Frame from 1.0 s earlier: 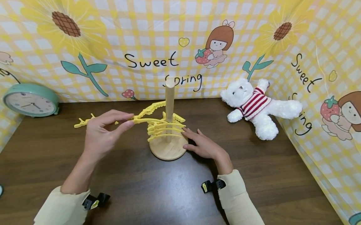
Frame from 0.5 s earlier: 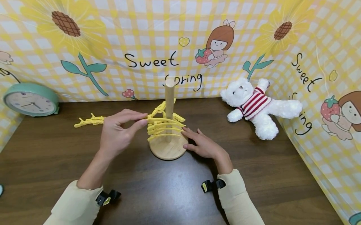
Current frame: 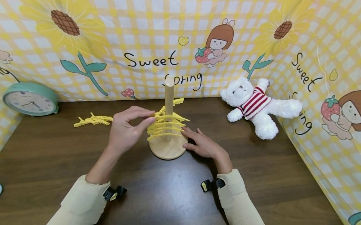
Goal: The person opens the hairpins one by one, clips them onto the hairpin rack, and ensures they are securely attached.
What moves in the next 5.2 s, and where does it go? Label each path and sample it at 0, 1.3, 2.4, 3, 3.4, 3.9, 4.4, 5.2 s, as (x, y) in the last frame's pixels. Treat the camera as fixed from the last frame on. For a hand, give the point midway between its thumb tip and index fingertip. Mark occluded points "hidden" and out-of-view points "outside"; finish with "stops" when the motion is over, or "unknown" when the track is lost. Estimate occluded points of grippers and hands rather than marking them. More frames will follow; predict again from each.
left hand: (150, 117) (145, 118) (102, 114) (69, 116) (63, 117) (73, 117) (76, 119) (78, 120)

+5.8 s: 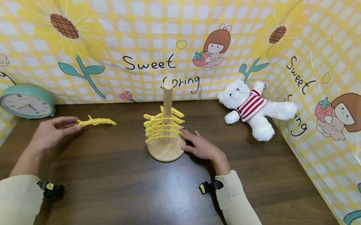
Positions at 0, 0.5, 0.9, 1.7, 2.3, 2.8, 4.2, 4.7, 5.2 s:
yellow hair clip: (94, 122) (100, 117) (107, 116) (117, 112) (130, 108) (147, 110) (165, 112) stops
left hand: (77, 123) (81, 119) (85, 117) (96, 115) (106, 113) (121, 116) (144, 115) (138, 113) (110, 107)

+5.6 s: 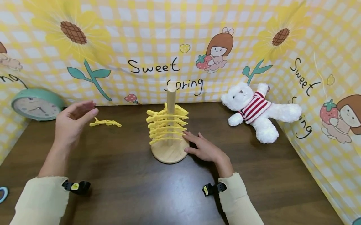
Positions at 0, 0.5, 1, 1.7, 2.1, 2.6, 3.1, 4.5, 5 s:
yellow hair clip: (105, 122) (105, 122) (105, 122) (105, 122) (105, 122) (107, 121) (110, 119) (119, 108) (116, 103)
left hand: (91, 107) (82, 110) (82, 113) (88, 117) (90, 119) (93, 119) (94, 120) (101, 112) (100, 109)

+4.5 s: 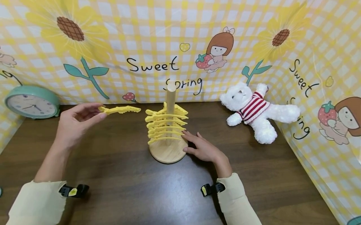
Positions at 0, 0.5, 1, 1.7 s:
yellow hair clip: (120, 109) (125, 104) (135, 105) (158, 106)
left hand: (99, 111) (98, 108) (108, 110) (132, 109)

